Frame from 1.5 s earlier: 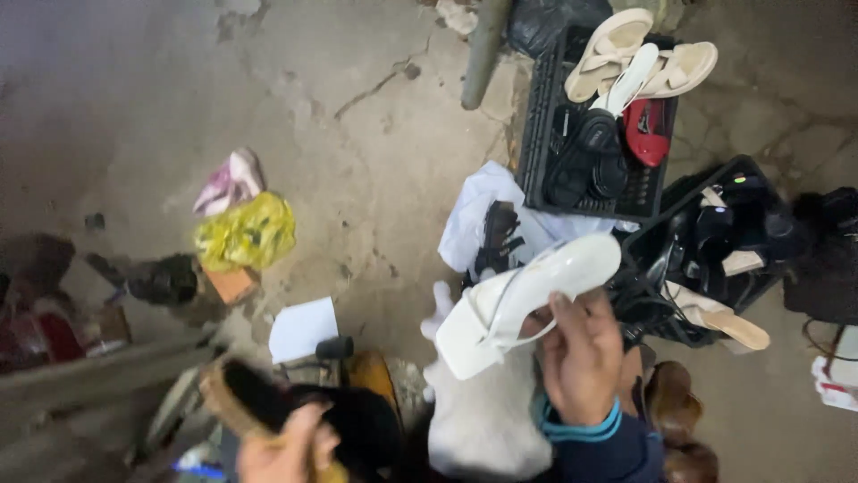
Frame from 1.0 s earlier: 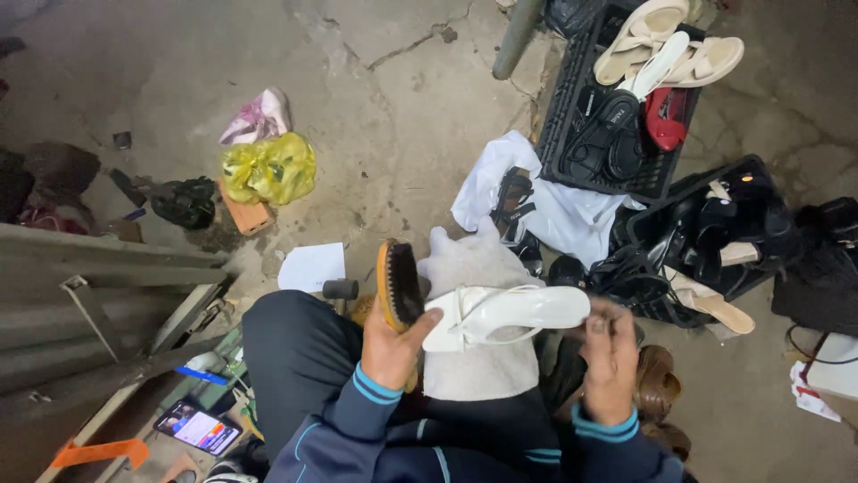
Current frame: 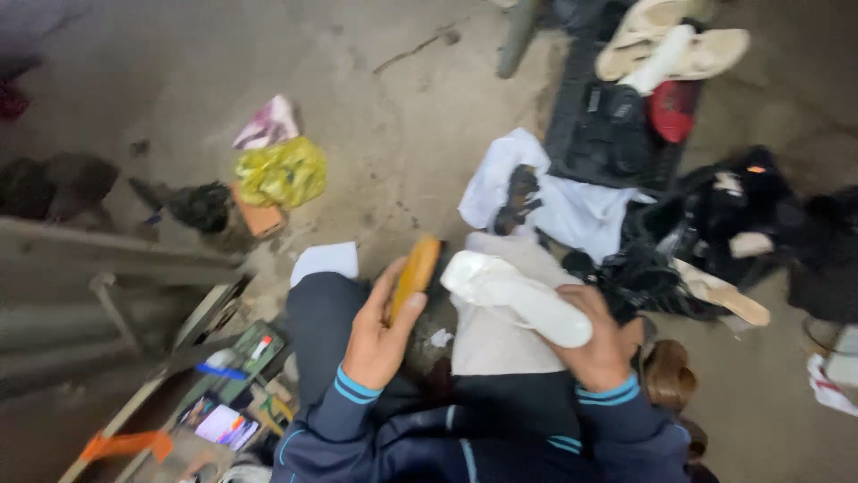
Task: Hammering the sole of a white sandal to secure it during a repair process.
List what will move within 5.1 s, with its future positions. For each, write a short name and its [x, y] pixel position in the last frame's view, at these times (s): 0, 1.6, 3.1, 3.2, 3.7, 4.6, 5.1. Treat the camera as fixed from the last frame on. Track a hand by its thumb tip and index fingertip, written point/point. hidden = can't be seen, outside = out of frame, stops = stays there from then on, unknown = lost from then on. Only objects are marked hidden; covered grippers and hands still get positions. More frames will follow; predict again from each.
white thong sandal: [516, 298] hidden [516, 273] [512, 268] [508, 271] [525, 300] [527, 307]
rubber mallet with wooden handle: hidden [360, 303] [481, 309] [453, 313] [515, 326] [511, 278] [488, 259]
left hand: [420, 293]/[402, 257] [360, 317]/[350, 319] [474, 332]/[472, 337] [468, 340]/[465, 353] [509, 343]/[511, 315] [494, 291]/[485, 289] [485, 288]/[481, 262]

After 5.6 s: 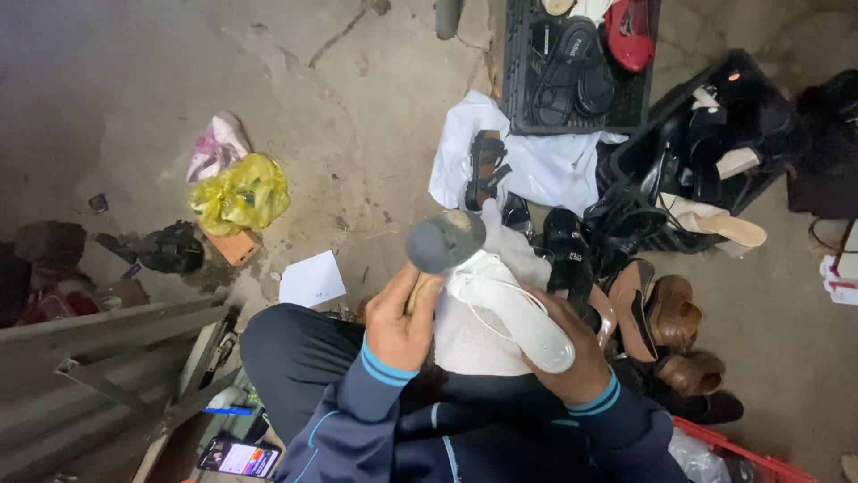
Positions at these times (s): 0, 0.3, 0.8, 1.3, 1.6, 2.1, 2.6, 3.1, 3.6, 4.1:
white thong sandal: [509, 306] [511, 306] [512, 287] [508, 273] [507, 273] [502, 268] [485, 256] [480, 283] stops
rubber mallet with wooden handle: [441, 250] [445, 241] [420, 247] [452, 277] [457, 278] [465, 273] [466, 298] [473, 337] [464, 351] [453, 321]
left hand: [437, 283]/[435, 261] [432, 274]/[429, 251] [413, 277]/[412, 274] [438, 306]/[425, 307] [449, 308]/[442, 284] [458, 310]/[459, 286] [454, 329]/[449, 325] [468, 356]/[463, 344] [472, 367]/[453, 317] [473, 343]/[457, 304]
right hand: [521, 343]/[531, 285] [524, 344]/[534, 286] [520, 329]/[539, 273] [514, 316]/[535, 263] [514, 310]/[535, 260] [511, 308]/[528, 254] [493, 299]/[510, 242] [486, 324]/[507, 273] [488, 320]/[505, 277] [501, 320]/[512, 281]

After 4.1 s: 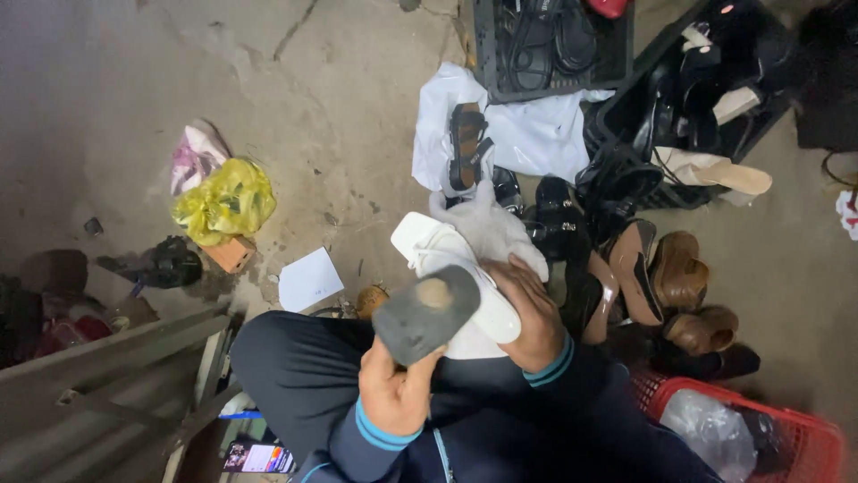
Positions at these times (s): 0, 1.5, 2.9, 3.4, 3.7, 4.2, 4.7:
white thong sandal: [456, 268] [506, 289] [520, 299] [523, 289] [524, 290] [523, 291] [509, 265]
rubber mallet with wooden handle: [424, 319] [428, 241] [449, 245] [423, 243] [417, 265] [425, 275] [434, 283]
left hand: [446, 340]/[427, 301] [428, 267]/[416, 239] [446, 271]/[429, 226] [428, 273]/[410, 236] [423, 287]/[417, 273] [427, 302]/[417, 269] [435, 307]/[427, 271]
right hand: [479, 311]/[486, 269] [523, 334]/[536, 277] [533, 334]/[544, 274] [536, 330]/[551, 272] [536, 329]/[552, 277] [529, 330]/[556, 284] [522, 311]/[546, 269]

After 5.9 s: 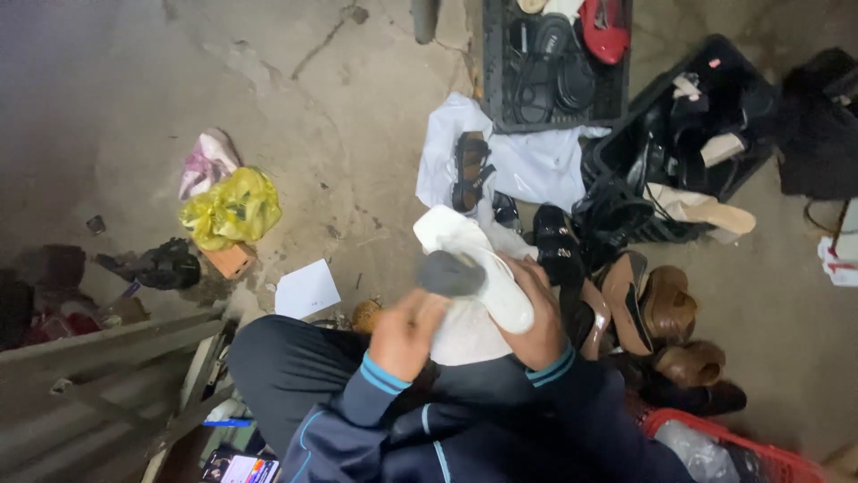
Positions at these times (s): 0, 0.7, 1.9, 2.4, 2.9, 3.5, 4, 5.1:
white thong sandal: [480, 268] [513, 275] [464, 257] [458, 253] [456, 252] [469, 267] [470, 269] [479, 285]
rubber mallet with wooden handle: [446, 282] [455, 297] [457, 315] [464, 312] [474, 305] [445, 274] [443, 260] [446, 247]
left hand: [439, 306]/[447, 302] [446, 323]/[447, 315] [445, 333]/[444, 330] [454, 337]/[436, 355] [457, 331]/[439, 334] [435, 294]/[426, 306] [436, 281]/[432, 308] [440, 270]/[427, 251]
right hand: [488, 300]/[501, 258] [518, 312]/[555, 273] [471, 291]/[493, 247] [476, 293]/[492, 253] [470, 298]/[490, 254] [488, 300]/[495, 260] [484, 302]/[493, 258] [494, 327]/[502, 273]

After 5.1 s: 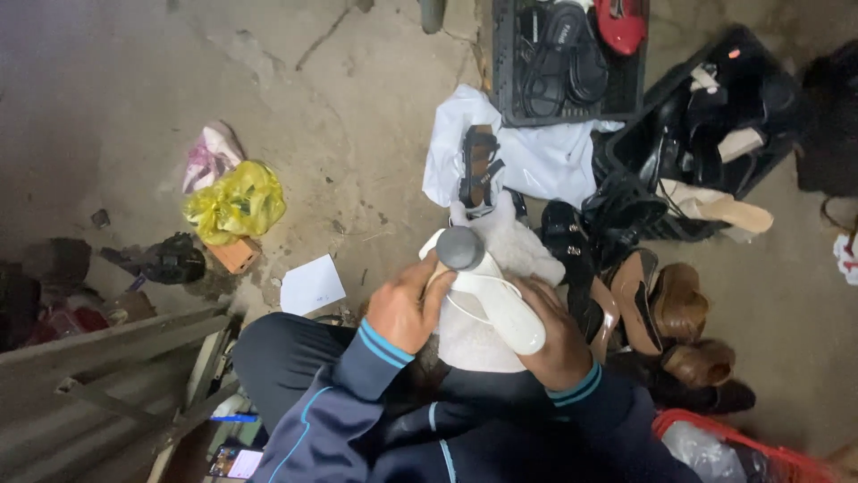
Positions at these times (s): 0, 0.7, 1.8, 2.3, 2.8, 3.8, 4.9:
white thong sandal: [489, 291] [508, 311] [523, 313] [523, 309] [524, 308] [534, 309] [535, 302]
rubber mallet with wooden handle: [456, 254] [462, 263] [442, 252] [456, 251] [435, 267] [441, 277] [439, 272]
left hand: [451, 278]/[437, 257] [455, 292]/[448, 260] [442, 279]/[422, 290] [452, 281]/[442, 249] [435, 294]/[426, 271] [442, 302]/[431, 291] [442, 300]/[428, 283]
right hand: [504, 335]/[514, 280] [519, 346]/[530, 291] [536, 359]/[555, 303] [535, 355]/[550, 301] [535, 357]/[553, 299] [541, 351]/[566, 297] [543, 345]/[570, 294]

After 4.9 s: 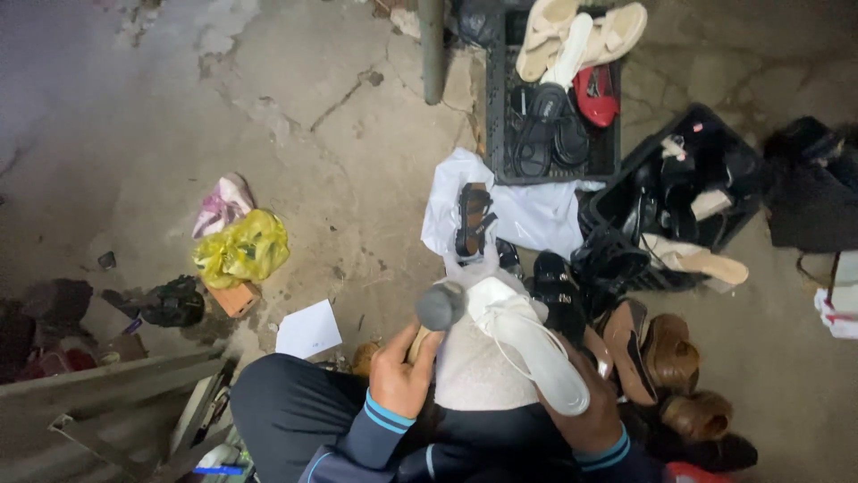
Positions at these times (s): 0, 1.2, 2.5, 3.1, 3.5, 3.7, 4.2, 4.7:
white thong sandal: [527, 343] [527, 342] [529, 345] [504, 317] stops
rubber mallet with wooden handle: [436, 313] [445, 317] [449, 318] [449, 323] [448, 327] [458, 326] [467, 325] [469, 329]
left hand: [438, 339]/[425, 323] [442, 341]/[433, 325] [445, 340]/[441, 320] [441, 344]/[435, 352] [445, 350]/[439, 328] [458, 344]/[448, 323] [459, 343]/[456, 322] [465, 348]/[454, 324]
right hand: [536, 387]/[560, 335] [530, 386]/[556, 335] [531, 388]/[557, 339] [508, 354]/[538, 312] [506, 354]/[530, 312] [507, 357]/[529, 314] stops

